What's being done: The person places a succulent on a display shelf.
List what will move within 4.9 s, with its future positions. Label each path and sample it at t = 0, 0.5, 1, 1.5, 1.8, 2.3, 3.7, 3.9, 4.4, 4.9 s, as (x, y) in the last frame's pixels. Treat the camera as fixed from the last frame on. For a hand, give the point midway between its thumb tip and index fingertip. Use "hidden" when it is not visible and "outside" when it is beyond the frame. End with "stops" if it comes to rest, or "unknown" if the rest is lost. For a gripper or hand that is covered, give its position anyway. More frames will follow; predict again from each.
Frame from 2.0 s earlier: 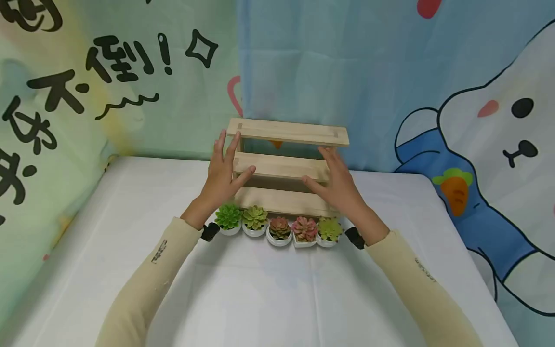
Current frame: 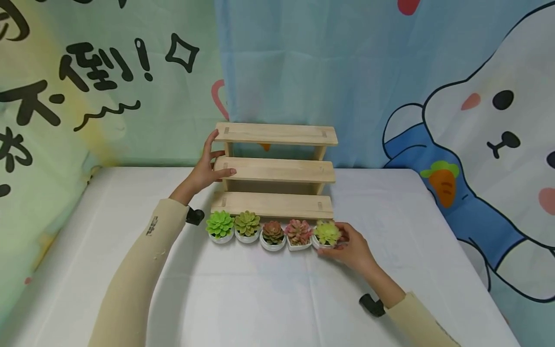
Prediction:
yellow-green succulent in round white pot: (326, 235) (335, 229) (337, 202) (321, 179) (302, 159) (273, 138) (252, 121) stops
right hand: (340, 233) (348, 225) (350, 200) (337, 178) (319, 158) (292, 138) (283, 130) (290, 140) (307, 174) (315, 204)

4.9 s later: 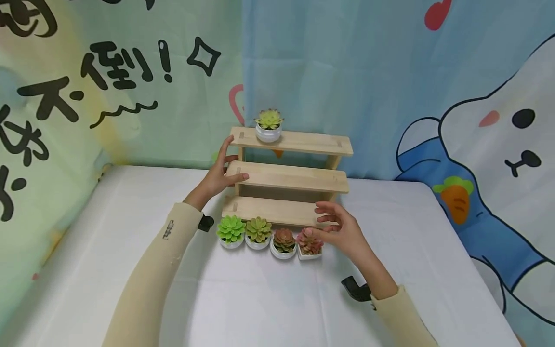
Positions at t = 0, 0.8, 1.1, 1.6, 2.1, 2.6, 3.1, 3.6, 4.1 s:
pink succulent in square white pot: (310, 244) (310, 243) (310, 243) (311, 243) (314, 233) (313, 210) (315, 177) (314, 146) (303, 126)
right hand: (328, 212) (326, 239) (326, 239) (327, 239) (330, 229) (331, 208) (331, 175) (328, 147) (319, 127)

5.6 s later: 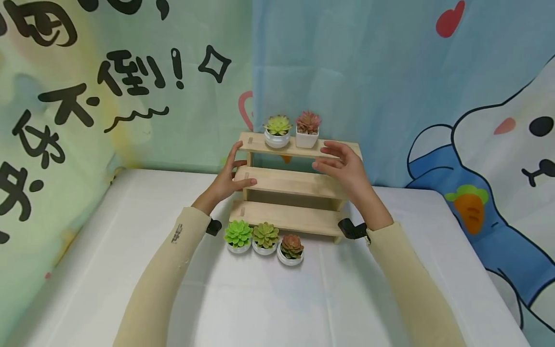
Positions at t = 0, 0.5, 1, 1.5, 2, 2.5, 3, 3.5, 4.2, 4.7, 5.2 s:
red-brown succulent in round white pot: (291, 250) (291, 250) (291, 250) (291, 250) (291, 250) (292, 250) (303, 239) (325, 212) (342, 163) (339, 137) (336, 135)
right hand: (335, 153) (328, 186) (322, 225) (316, 241) (309, 243) (310, 244) (321, 234) (343, 209) (359, 162) (356, 137) (354, 135)

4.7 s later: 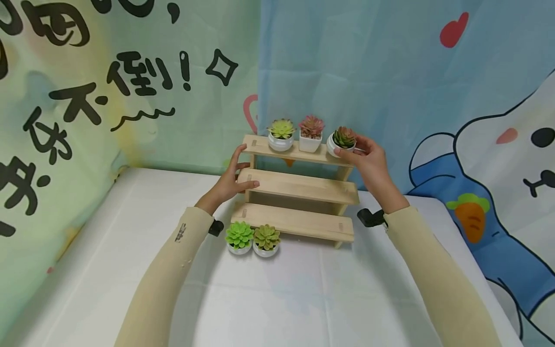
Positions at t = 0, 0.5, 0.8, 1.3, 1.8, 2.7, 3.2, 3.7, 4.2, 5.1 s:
olive-green succulent in round white pot: (266, 240) (266, 240) (266, 240) (266, 240) (266, 240) (266, 240) (266, 240) (267, 239) (266, 242) (279, 221)
right hand: (358, 142) (357, 141) (354, 141) (361, 147) (345, 173) (302, 233) (293, 238) (288, 239) (287, 241) (298, 221)

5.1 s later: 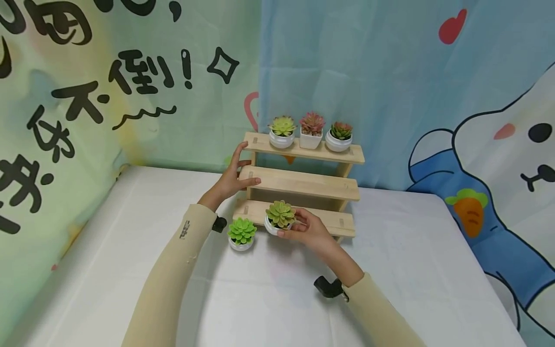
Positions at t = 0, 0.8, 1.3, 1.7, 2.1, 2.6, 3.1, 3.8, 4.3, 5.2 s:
olive-green succulent in round white pot: (280, 218) (283, 173) (277, 167) stops
bright green succulent in round white pot: (242, 234) (242, 234) (242, 234) (242, 234) (242, 234) (242, 234) (242, 234) (242, 234) (243, 234) (265, 229)
right hand: (299, 217) (304, 176) (298, 167) (297, 168) (297, 169) (297, 187) (281, 224) (265, 232) (263, 233) (288, 226)

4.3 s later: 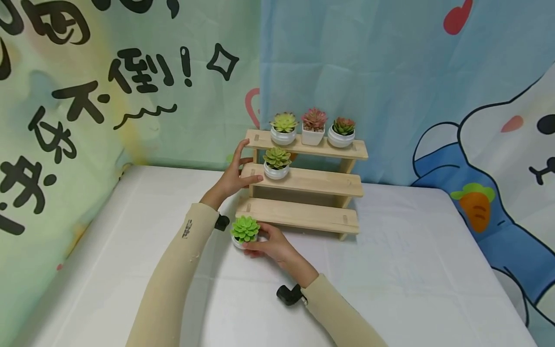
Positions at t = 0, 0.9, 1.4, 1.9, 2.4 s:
bright green succulent in round white pot: (245, 232) (268, 227) (297, 206) (310, 206) (316, 204)
right hand: (266, 230) (291, 223) (316, 205) (328, 205) (332, 204)

